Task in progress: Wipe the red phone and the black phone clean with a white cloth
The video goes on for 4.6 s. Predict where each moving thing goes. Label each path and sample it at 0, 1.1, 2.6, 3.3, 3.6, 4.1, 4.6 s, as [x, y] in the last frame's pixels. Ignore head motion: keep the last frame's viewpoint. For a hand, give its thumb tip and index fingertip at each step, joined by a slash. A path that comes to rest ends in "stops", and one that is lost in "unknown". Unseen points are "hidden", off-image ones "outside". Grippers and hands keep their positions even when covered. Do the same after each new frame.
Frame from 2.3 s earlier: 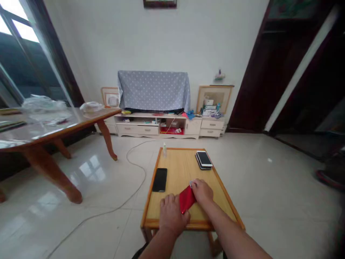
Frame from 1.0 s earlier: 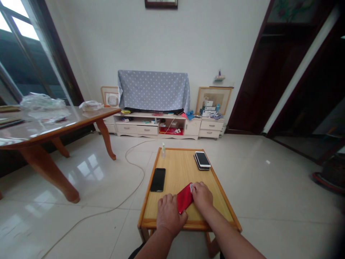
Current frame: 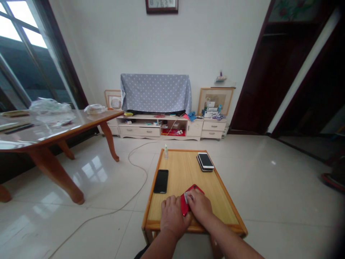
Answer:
white cloth: [186, 196] [185, 200] [191, 188] [189, 194] [189, 199] [194, 201] [196, 195]
left hand: [187, 212]/[183, 203] [187, 210]/[180, 195] [185, 210]/[176, 190] [184, 210]/[179, 193] [184, 209]/[179, 194] [187, 211]/[181, 195] [187, 212]/[184, 199]
right hand: [190, 195]/[189, 197] [192, 207]/[185, 205] [190, 197]/[188, 192] [190, 204]/[187, 196] [190, 210]/[186, 201] [194, 214]/[191, 204] [195, 205]/[192, 198]

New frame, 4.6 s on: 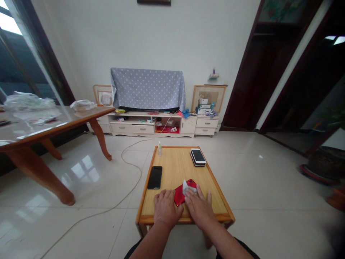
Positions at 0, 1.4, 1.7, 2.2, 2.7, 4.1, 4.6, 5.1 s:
white cloth: [188, 189] [189, 177] [187, 186] [195, 192] [182, 192] [186, 179] [189, 182] [190, 179]
right hand: [187, 197]/[185, 191] [189, 182]/[187, 178] [186, 198]/[183, 190] [196, 187]/[194, 188] [186, 198]/[182, 194] [185, 187]/[184, 181] [190, 190]/[189, 181] [190, 185]/[189, 178]

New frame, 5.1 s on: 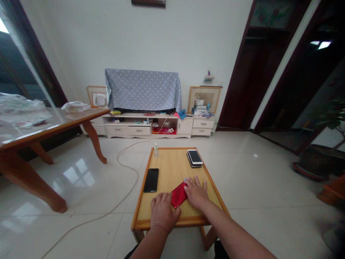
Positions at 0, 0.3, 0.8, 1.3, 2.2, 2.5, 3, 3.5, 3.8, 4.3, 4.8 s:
white cloth: [187, 181] [176, 191] [186, 186] [193, 190] [181, 192] [189, 184] [178, 188] [178, 188] [179, 192] [187, 190] [191, 187]
right hand: [187, 187]/[186, 180] [180, 198]/[177, 189] [187, 194]/[185, 186] [192, 199]/[192, 190] [184, 200]/[182, 191] [188, 192]/[188, 184] [180, 195]/[178, 187] [180, 196]/[177, 186] [182, 199]/[179, 190] [188, 198]/[185, 189] [193, 192]/[189, 189]

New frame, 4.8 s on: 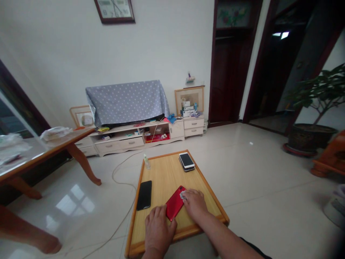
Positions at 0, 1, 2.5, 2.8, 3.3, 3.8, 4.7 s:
red phone: [176, 203] [177, 203] [177, 184] [180, 179] [187, 171] [188, 160] [188, 158]
white cloth: [183, 196] hidden [194, 195] [193, 197] hidden hidden [199, 178]
left hand: [170, 220]/[167, 207] [174, 220]/[168, 207] [176, 189]/[178, 188] [179, 183]/[180, 182] [188, 179]/[186, 181] [188, 166]/[187, 167] [188, 161]/[188, 164]

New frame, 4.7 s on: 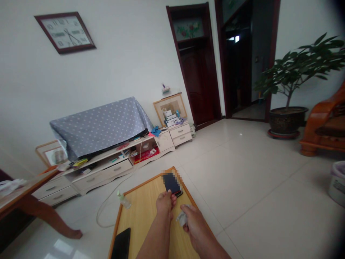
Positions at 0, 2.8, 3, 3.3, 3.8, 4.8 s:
black phone: [121, 246] [121, 246] [121, 246] [121, 246] [121, 246] outside
white cloth: [182, 219] [178, 209] [181, 205] [173, 213] outside outside
left hand: [170, 190]/[171, 193] [170, 190]/[171, 191] [167, 195]/[163, 195] [166, 216]/[163, 209] outside outside
right hand: [181, 206]/[182, 213] [176, 198]/[177, 185] [181, 193]/[182, 187] [170, 204]/[171, 208] outside outside/[165, 257]

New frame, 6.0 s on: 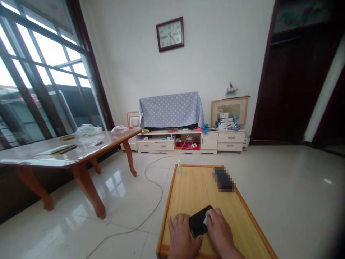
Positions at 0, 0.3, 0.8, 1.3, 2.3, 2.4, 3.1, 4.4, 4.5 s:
black phone: [200, 221] [204, 221] [204, 220] [206, 219] [210, 223] [207, 221] [210, 223] stops
white cloth: [206, 219] [197, 221] [199, 218] [197, 218] [208, 221] [217, 216] [205, 226] [206, 211] [202, 213]
left hand: [199, 238]/[191, 218] [196, 233]/[188, 216] [197, 235]/[189, 216] [196, 232]/[191, 214] [198, 235]/[195, 217] [200, 236]/[195, 218] [201, 235]/[195, 215] [200, 232]/[191, 210] [198, 230]/[191, 209]
right hand: [210, 218]/[206, 217] [199, 229]/[195, 228] [204, 229]/[198, 227] [202, 231]/[196, 224] [208, 235]/[206, 224] [214, 229]/[214, 221] [207, 237]/[204, 226] [202, 223]/[200, 217] [200, 223]/[198, 216]

